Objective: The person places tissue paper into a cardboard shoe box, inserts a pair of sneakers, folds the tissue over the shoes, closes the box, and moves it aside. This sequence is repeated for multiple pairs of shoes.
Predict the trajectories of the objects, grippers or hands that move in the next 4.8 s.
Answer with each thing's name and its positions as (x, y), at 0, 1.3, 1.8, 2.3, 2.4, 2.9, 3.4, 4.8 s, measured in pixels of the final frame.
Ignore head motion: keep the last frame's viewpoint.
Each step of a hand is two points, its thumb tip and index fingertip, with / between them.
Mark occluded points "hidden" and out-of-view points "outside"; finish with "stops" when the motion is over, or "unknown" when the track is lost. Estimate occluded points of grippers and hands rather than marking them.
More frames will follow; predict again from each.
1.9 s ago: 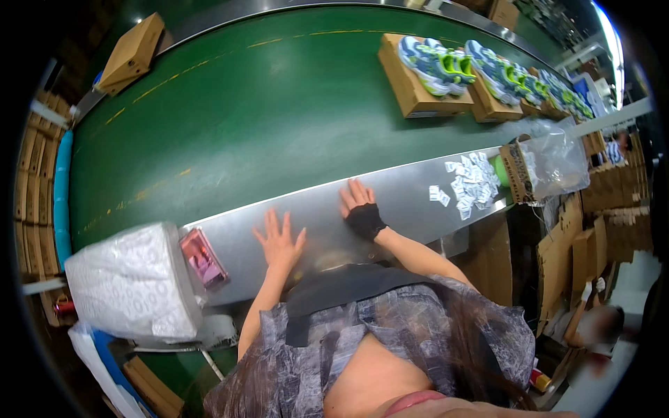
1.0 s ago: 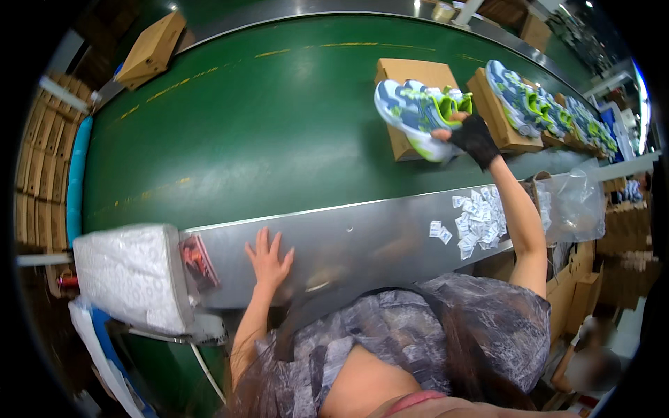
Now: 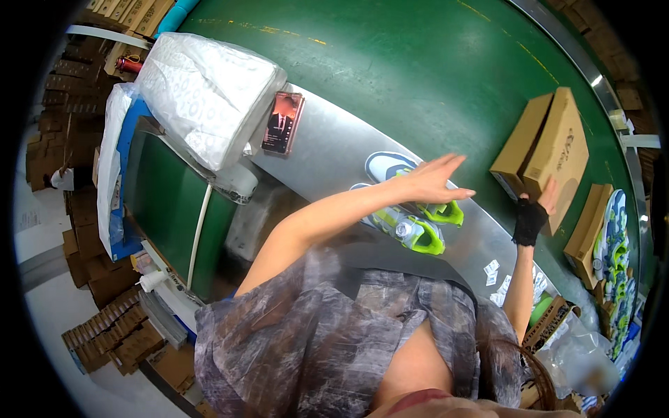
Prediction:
blue and lime sneaker: (402, 225) (402, 225) (402, 225) (402, 225) (402, 225) (402, 225) (402, 225) (487, 96)
cardboard shoe box: (541, 155) (463, 121) stops
white patterned tissue sheet: hidden (198, 94) (204, 92) (242, 80) (280, 88) (373, 56) (453, 89) (490, 96)
small white desiccant packet: hidden (514, 197) (400, 125) (400, 125) hidden hidden hidden hidden
left hand: (469, 195)/(464, 159) (225, 102)/(220, 100) (207, 103)/(207, 106) (209, 37)/(223, 33) (306, 18)/(311, 15) (486, 121)/(493, 101) (401, 104)/(401, 75) (382, 67)/(382, 65)
right hand: (529, 195)/(553, 177) (515, 207)/(530, 196) (504, 252)/(512, 253) (498, 211)/(524, 198) (450, 170)/(487, 133) (495, 120)/(494, 107) (588, 208)/(587, 208) (488, 117)/(491, 123)

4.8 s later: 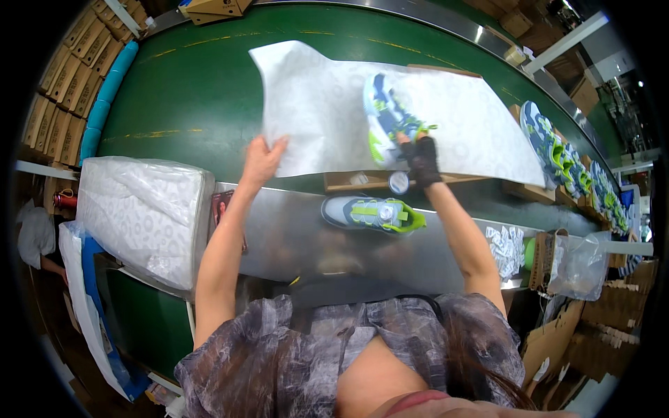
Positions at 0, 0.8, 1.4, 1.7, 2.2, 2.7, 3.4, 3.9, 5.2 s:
blue and lime sneaker: (373, 214) (373, 214) (364, 195) (315, 119) (382, 131) hidden hidden hidden hidden
cardboard shoe box: (361, 181) (361, 181) (361, 181) (347, 130) (386, 122) (370, 132) (267, 124) (144, 327) hidden
white patterned tissue sheet: (392, 120) (384, 119) (370, 119) (370, 119) (370, 119) hidden hidden hidden hidden
left hand: (291, 140)/(290, 136) (347, 164)/(335, 142) (354, 224)/(349, 189) (312, 127)/(305, 122) (362, 130)/(369, 137) (329, 139)/(325, 146) (165, 162)/(187, 142) (144, 334)/(159, 320) (383, 231)/(387, 231)
right hand: (397, 137)/(402, 139) (418, 179)/(423, 163) (416, 209)/(414, 199) (421, 162)/(413, 164) (420, 176)/(441, 163) (400, 196)/(384, 170) (394, 190)/(403, 167) (388, 226)/(395, 209) (396, 241)/(398, 227)

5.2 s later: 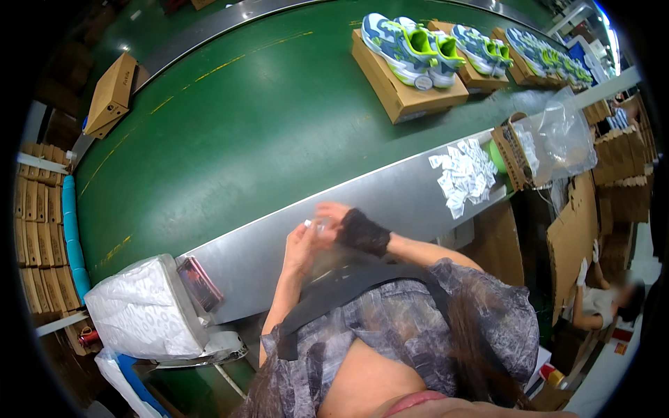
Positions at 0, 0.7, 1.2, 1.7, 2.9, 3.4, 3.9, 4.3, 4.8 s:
blue and lime sneaker: (397, 49) (381, 58) (291, 194) (295, 272) stops
blue and lime sneaker: (433, 48) (410, 42) (310, 148) (284, 234) stops
cardboard shoe box: (402, 84) (402, 84) (402, 84) (353, 112) (300, 138) stops
white patterned tissue sheet: hidden hidden hidden hidden hidden (141, 323) (139, 338) (147, 243) (264, 142)
small white desiccant packet: (315, 225) (293, 252) (216, 240) (290, 193) (268, 188) (268, 188) (268, 188) hidden hidden
left hand: (312, 225)/(320, 222) (287, 250)/(290, 251) (209, 244)/(215, 240) (280, 195)/(282, 200) (198, 261)/(194, 255) (166, 310)/(166, 313) (114, 340)/(115, 336) (182, 164)/(186, 162) (221, 208)/(201, 198)
right hand: (327, 228)/(322, 215) (411, 78)/(424, 61) (359, 208)/(359, 176) (368, 172)/(356, 153) (373, 210)/(377, 190) (380, 205)/(383, 187) (377, 168)/(388, 147) (240, 192)/(241, 168) (436, 89)/(438, 103)

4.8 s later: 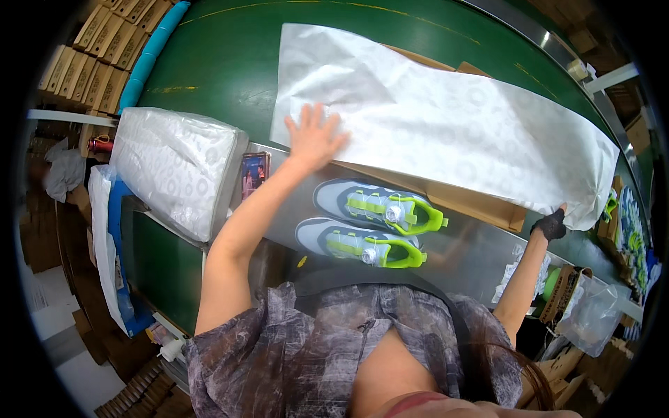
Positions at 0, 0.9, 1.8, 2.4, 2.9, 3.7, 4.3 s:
blue and lime sneaker: (361, 245) (365, 209) hidden hidden hidden hidden hidden
blue and lime sneaker: (380, 207) (380, 207) (380, 207) (388, 205) (362, 130) (416, 112) hidden
cardboard shoe box: (455, 195) (455, 195) (455, 195) (455, 195) (455, 195) (442, 111) (381, 98)
white patterned tissue sheet: (439, 125) (433, 134) (408, 105) (445, 112) (445, 112) (445, 112) hidden
left hand: (345, 137)/(332, 112) (319, 113)/(321, 116) (397, 139)/(396, 115) (375, 236)/(386, 189) (329, 162)/(331, 129) (394, 115)/(403, 119) (351, 103)/(356, 109)
right hand: (566, 203)/(556, 212) (411, 252)/(424, 228) (428, 164)/(447, 141) (434, 231)/(448, 218) (416, 229)/(432, 209) (455, 190)/(462, 188) (439, 194)/(428, 158)

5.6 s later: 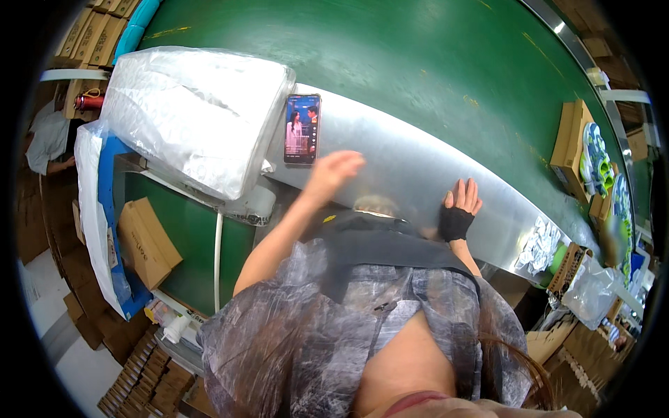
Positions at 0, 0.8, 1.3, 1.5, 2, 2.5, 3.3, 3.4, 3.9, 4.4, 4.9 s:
blue and lime sneaker: (592, 159) (592, 159) (592, 159) (592, 159) (592, 159) (592, 159) (434, 209) stops
blue and lime sneaker: (604, 169) (604, 169) (604, 169) (604, 169) (604, 169) (604, 169) (452, 170) (443, 173) stops
cardboard shoe box: (571, 152) (571, 152) (571, 152) (571, 152) (571, 152) (571, 152) (571, 152) (571, 152) (561, 132) (543, 118) (526, 99)
small white desiccant packet: hidden hidden (526, 257) (534, 246) (500, 212) (498, 216) (538, 143) (493, 150) (505, 144) (510, 135) (443, 87)
left hand: (353, 160)/(358, 154) (381, 181)/(388, 158) (388, 169)/(387, 146) (432, 172)/(425, 153) (484, 198)/(479, 201) (486, 211)/(480, 210) (502, 127)/(502, 118) (468, 136)/(468, 132) (478, 132)/(478, 130) (485, 117)/(485, 116) (435, 87)/(434, 83)
right hand: (451, 194)/(462, 181) (442, 192)/(454, 184) (508, 255)/(512, 256) (514, 246)/(516, 245) (508, 225)/(512, 226) (580, 172)/(596, 167) (485, 221)/(486, 211) (504, 201)/(506, 181) (553, 160)/(566, 148) (521, 124)/(537, 111) (511, 120)/(536, 109)

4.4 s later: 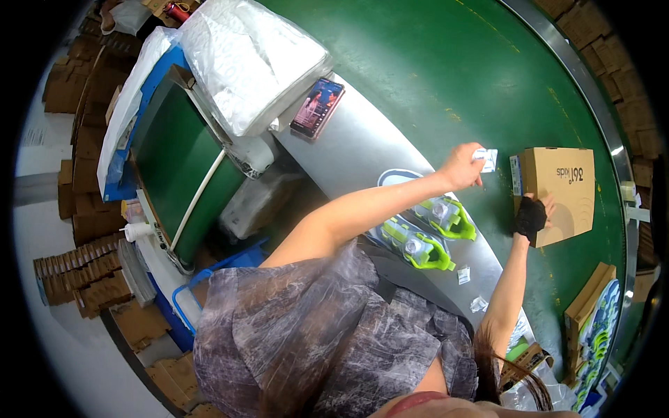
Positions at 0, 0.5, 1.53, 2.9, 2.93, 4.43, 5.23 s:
blue and lime sneaker: (410, 242) (410, 242) (410, 242) (410, 242) (410, 242) (406, 229) hidden
cardboard shoe box: (554, 194) (535, 159) (456, 101) stops
white patterned tissue sheet: hidden hidden hidden (302, 29) (314, 33) (489, 140) (487, 101)
small white desiccant packet: (485, 160) (426, 93) (396, 74) (396, 74) (396, 74) hidden hidden
left hand: (485, 160)/(486, 161) (444, 114)/(445, 112) (416, 180)/(417, 179) outside outside (406, 89)/(402, 93) (456, 90)/(460, 87)
right hand: (530, 195)/(551, 188) (516, 179)/(545, 175) (415, 179)/(424, 176) (386, 115)/(402, 89) (395, 106)/(411, 86) (418, 262)/(428, 260) (435, 133)/(437, 128)

